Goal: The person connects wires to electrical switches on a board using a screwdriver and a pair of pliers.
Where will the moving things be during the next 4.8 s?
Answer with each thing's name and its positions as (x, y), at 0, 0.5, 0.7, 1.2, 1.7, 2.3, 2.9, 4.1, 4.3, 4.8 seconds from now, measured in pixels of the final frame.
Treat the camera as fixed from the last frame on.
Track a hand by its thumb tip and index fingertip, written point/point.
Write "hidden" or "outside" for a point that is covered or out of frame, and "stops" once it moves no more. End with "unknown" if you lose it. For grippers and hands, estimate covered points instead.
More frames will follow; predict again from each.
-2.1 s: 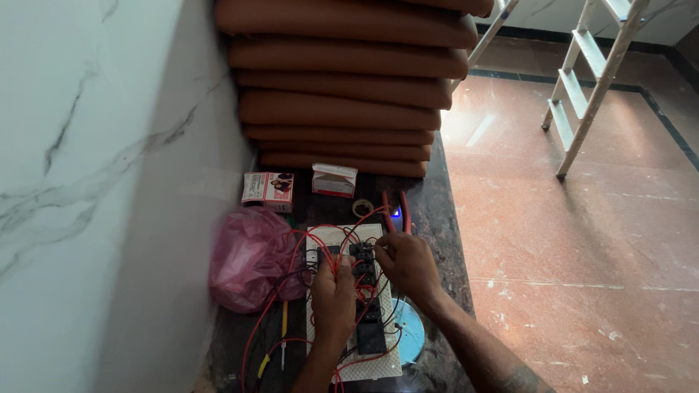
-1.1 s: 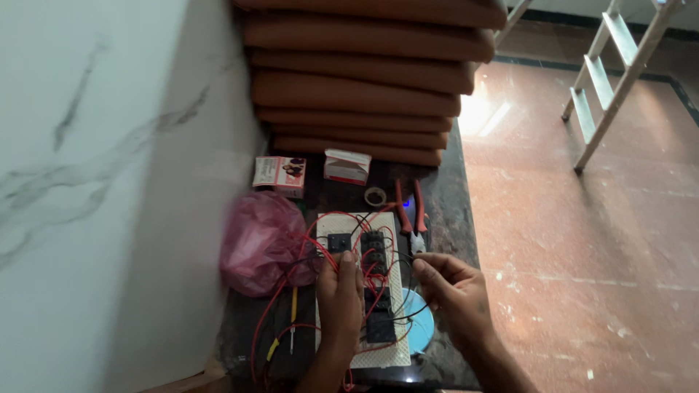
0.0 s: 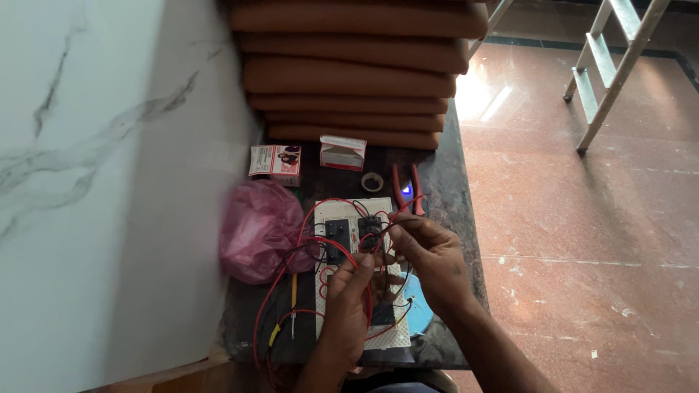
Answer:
bundle of red and black wires: (349, 260) (333, 251) (316, 250) (314, 255) (310, 263) (309, 258) (313, 257) (363, 240) (353, 239) (324, 256)
left hand: (365, 257)/(380, 260) (338, 249)/(355, 255) (322, 250)/(335, 254) (322, 253)/(335, 255) (320, 252)/(327, 252) (320, 255)/(328, 253) (325, 249)/(341, 248) (389, 269)/(389, 256) (397, 272)/(396, 260) (336, 254)/(354, 249)
right hand: (397, 232)/(388, 227) (423, 223)/(415, 220) (415, 226)/(413, 224) (391, 220)/(392, 220) (379, 228)/(386, 235) (381, 224)/(383, 223) (389, 221)/(391, 219) (368, 256)/(370, 230) (362, 250)/(360, 237) (439, 241)/(434, 232)

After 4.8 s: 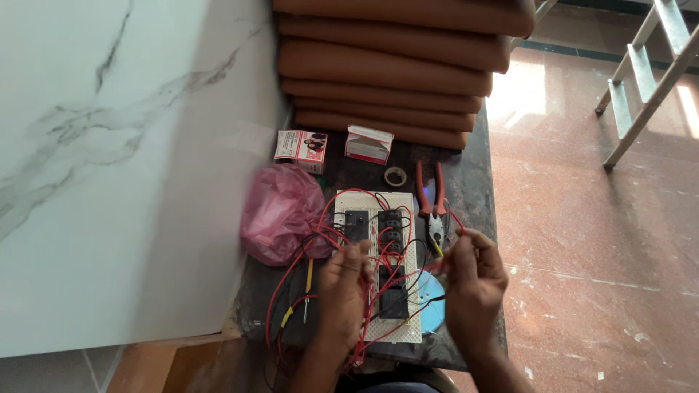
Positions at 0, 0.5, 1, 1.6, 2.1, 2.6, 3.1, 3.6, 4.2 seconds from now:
bundle of red and black wires: (341, 249) (337, 245) (336, 247) (329, 242) (329, 241) (329, 242) (331, 242) (332, 245) (351, 245)
left hand: (352, 248)/(369, 245) (352, 252)/(368, 250) (350, 255)/(366, 252) (348, 237)/(356, 237) (346, 251)/(357, 250) (347, 245)/(364, 246) (349, 247)/(366, 247) (349, 247)/(366, 247) (361, 253)/(382, 258)
right hand: (458, 243)/(453, 234) (405, 216)/(408, 219) (395, 231)/(401, 230) (390, 220)/(400, 226) (390, 219)/(396, 223) (398, 220)/(406, 222) (393, 218)/(400, 222) (394, 222)/(400, 225) (366, 243)/(370, 236)

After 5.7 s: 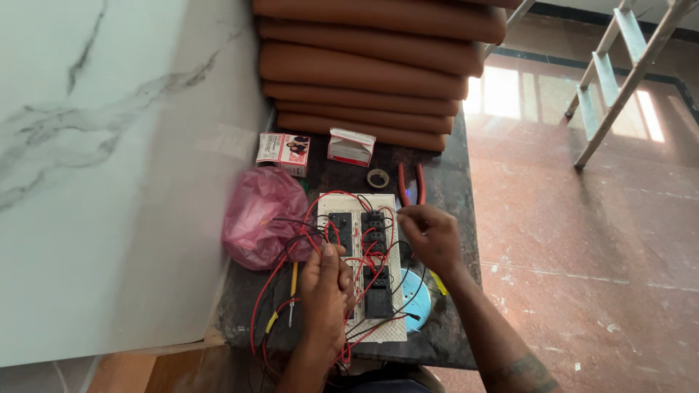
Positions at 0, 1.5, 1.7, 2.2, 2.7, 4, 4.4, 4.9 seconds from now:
bundle of red and black wires: (328, 245) (337, 265) (343, 271) (344, 270) (363, 265) (353, 250) (353, 243) (354, 239)
left hand: (327, 248)/(342, 255) (359, 260)/(359, 260) (368, 260)/(369, 258) (383, 275)/(386, 273) (401, 268)/(403, 269) (388, 250)/(384, 256) (384, 246)/(379, 249) (381, 242)/(376, 250)
right hand: (404, 216)/(403, 212) (385, 260)/(374, 252) (376, 283)/(367, 270) (398, 266)/(390, 267) (423, 272)/(426, 256) (407, 260)/(406, 272) (395, 247)/(397, 248) (402, 246)/(398, 233)

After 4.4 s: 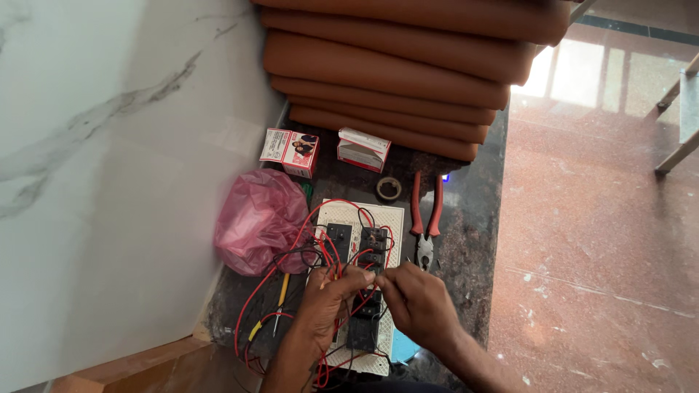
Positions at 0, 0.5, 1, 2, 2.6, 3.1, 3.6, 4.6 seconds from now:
bundle of red and black wires: (334, 269) (334, 267) (313, 274) (278, 302) (289, 295) (284, 287) (277, 276) (265, 280)
screwdriver with translucent yellow handle: hidden hidden hidden hidden hidden (428, 284) (387, 265) (318, 291)
left hand: (368, 276)/(363, 279) (365, 273)/(359, 280) (347, 276)/(348, 283) (314, 294)/(312, 299) (323, 288)/(324, 291) (314, 279)/(314, 291) (303, 264)/(305, 270) (295, 273)/(294, 276)
right hand: (380, 281)/(383, 280) (384, 285)/(381, 270) (368, 283)/(373, 268) (337, 295)/(330, 289) (378, 270)/(384, 255) (438, 302)/(435, 287) (400, 247)/(392, 244) (313, 301)/(313, 272)

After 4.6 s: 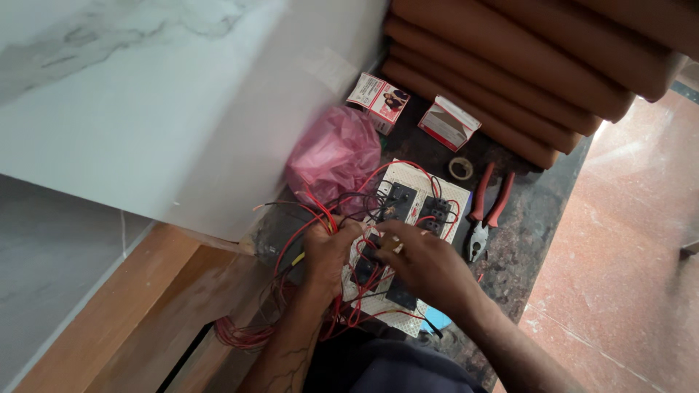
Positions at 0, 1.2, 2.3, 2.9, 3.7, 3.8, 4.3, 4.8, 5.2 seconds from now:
bundle of red and black wires: (329, 224) (333, 228) (346, 231) (339, 249) (340, 250) (340, 249) (348, 247) (334, 246) (338, 244)
screwdriver with translucent yellow handle: (388, 248) hidden (381, 238) (406, 235) (407, 236) (409, 241) (415, 248) (407, 267) (393, 268)
left hand: (359, 226)/(357, 229) (361, 230)/(357, 237) (370, 233)/(365, 242) (376, 244)/(373, 249) (371, 249)/(375, 259) (374, 248)/(376, 255) (383, 252)/(383, 258) (369, 245)/(368, 257) (366, 239)/(366, 255)
right hand: (380, 255)/(385, 229) (383, 264)/(383, 254) (384, 248)/(381, 239) (391, 251)/(399, 248) (397, 251)/(397, 247) (398, 254)/(398, 248) (400, 255)/(401, 245) (408, 274)/(409, 260) (402, 275)/(397, 262)

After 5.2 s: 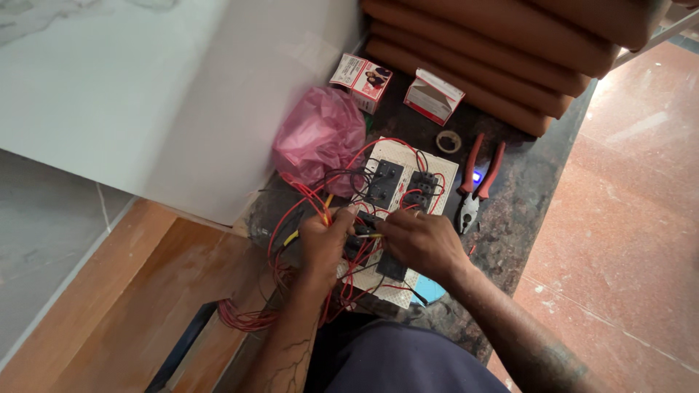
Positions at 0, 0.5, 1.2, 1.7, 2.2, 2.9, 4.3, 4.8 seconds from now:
bundle of red and black wires: (324, 215) (325, 213) (331, 199) (336, 194) (340, 195) (332, 196) stops
screwdriver with translucent yellow handle: (377, 235) (385, 212) (382, 205) (417, 221) (389, 210) (362, 209) hidden hidden
left hand: (351, 209)/(352, 225) (353, 206)/(353, 220) (367, 208)/(366, 205) (370, 208)/(358, 199) (367, 209)/(364, 205) (362, 211)/(363, 204) stops
right hand: (387, 241)/(380, 229) (379, 218)/(381, 213) (373, 215)/(379, 212) (408, 226)/(408, 211) (378, 219)/(383, 191) (359, 218)/(355, 187) (337, 231)/(338, 197) (337, 225)/(335, 198)

